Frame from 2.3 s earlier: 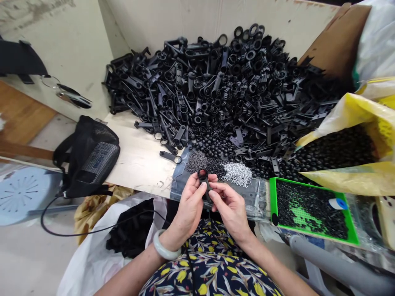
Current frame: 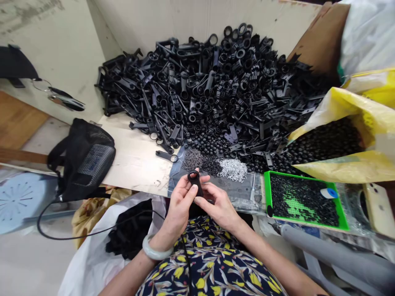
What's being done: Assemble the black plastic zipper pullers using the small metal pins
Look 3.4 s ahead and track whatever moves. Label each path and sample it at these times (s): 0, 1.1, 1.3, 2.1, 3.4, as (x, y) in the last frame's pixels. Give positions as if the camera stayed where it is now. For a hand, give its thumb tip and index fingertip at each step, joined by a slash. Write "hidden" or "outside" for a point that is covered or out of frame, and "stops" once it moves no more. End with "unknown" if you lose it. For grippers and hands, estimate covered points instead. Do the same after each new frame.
black plastic puller with ring end: (196, 184) (207, 188) (211, 189) (214, 194) (209, 193)
left hand: (198, 184)/(198, 173) (219, 151)/(217, 155) (220, 162)/(221, 162) (222, 193)/(224, 190) (223, 194)/(225, 193)
right hand: (196, 199)/(195, 191) (217, 195)/(215, 187) (224, 194)/(222, 184) (244, 183)/(242, 185) (228, 195)/(225, 197)

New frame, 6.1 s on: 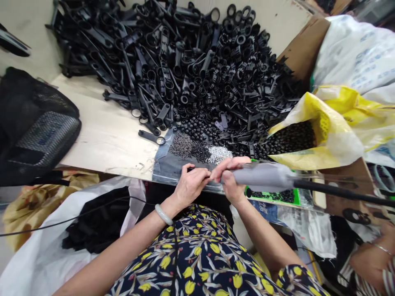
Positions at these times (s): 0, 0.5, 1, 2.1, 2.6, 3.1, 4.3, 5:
black plastic puller with ring end: (151, 137) (151, 137) (151, 137) (173, 167) (192, 163) (193, 171) (199, 183) (200, 181)
left hand: (208, 178)/(209, 179) (120, 196)/(116, 186) (122, 189)/(123, 177) (175, 151)/(174, 153) (194, 165)/(191, 159) (202, 176)/(205, 168) (206, 186)/(206, 185) (204, 183)/(205, 176)

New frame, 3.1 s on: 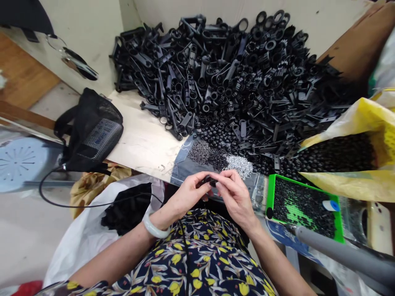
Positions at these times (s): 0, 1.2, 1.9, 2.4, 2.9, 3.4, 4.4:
black plastic puller with ring end: (207, 181) (212, 194) (213, 192) (214, 191) (217, 201) (202, 179) (183, 183)
left hand: (216, 187)/(220, 178) (219, 198)/(219, 196) (217, 194)/(220, 187) (216, 194)/(219, 187) (220, 203)/(226, 204) (207, 183)/(208, 165) (195, 187)/(189, 187)
right hand: (220, 185)/(211, 174) (222, 195)/(216, 188) (223, 194)/(217, 188) (224, 193)/(219, 188) (221, 202)/(227, 183) (210, 178)/(210, 164) (215, 184)/(212, 178)

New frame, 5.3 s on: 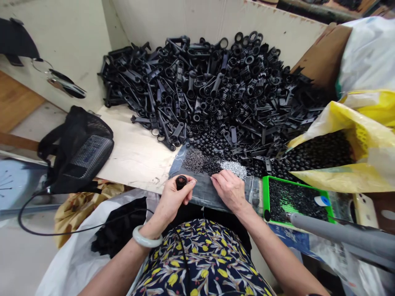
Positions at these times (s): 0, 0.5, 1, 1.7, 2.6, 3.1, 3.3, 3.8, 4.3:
black plastic puller with ring end: (181, 183) (192, 187) (191, 187) (193, 188) (199, 194) stops
left hand: (197, 180)/(194, 183) (209, 185)/(204, 188) (208, 185)/(203, 189) (209, 185)/(205, 188) (214, 187)/(212, 191) (208, 198)/(205, 190) (208, 198)/(206, 195) (204, 196)/(204, 194) (202, 198)/(202, 197)
right hand: (213, 177)/(213, 179) (209, 183)/(208, 185) (207, 184)/(207, 186) (209, 184)/(208, 186) (215, 191)/(213, 190) (211, 200)/(208, 198) (207, 199)/(204, 199) (205, 197)/(201, 195) (204, 194)/(203, 196)

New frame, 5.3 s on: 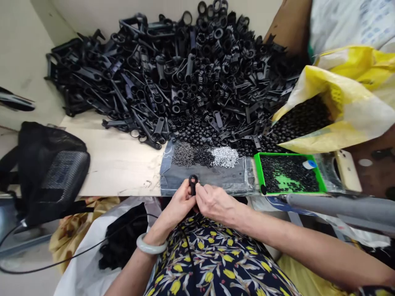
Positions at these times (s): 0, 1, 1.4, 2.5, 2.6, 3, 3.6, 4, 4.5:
black plastic puller with ring end: (193, 186) (192, 171) (196, 174) (195, 177) (195, 178) (203, 184) (210, 178) (213, 186) (214, 183)
left hand: (204, 197)/(198, 188) (197, 177)/(195, 164) (200, 175)/(201, 168) (201, 176)/(203, 172) (199, 177)/(201, 171) (191, 188)/(204, 185) (215, 143)/(215, 144) (220, 184)/(225, 181) (223, 180)/(225, 178)
right hand: (202, 198)/(198, 194) (213, 169)/(214, 175) (205, 180)/(206, 188) (200, 189)/(200, 186) (203, 188)/(200, 191) (209, 184)/(205, 177) (245, 171)/(239, 167) (243, 162)/(239, 164) (240, 161)/(237, 164)

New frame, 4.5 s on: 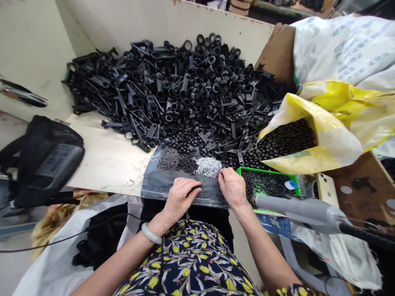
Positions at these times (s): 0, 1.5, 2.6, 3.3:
grey electric screwdriver: (299, 210) (299, 210) hidden (248, 191)
right hand: (221, 172)/(219, 176) (203, 190)/(198, 188) unknown

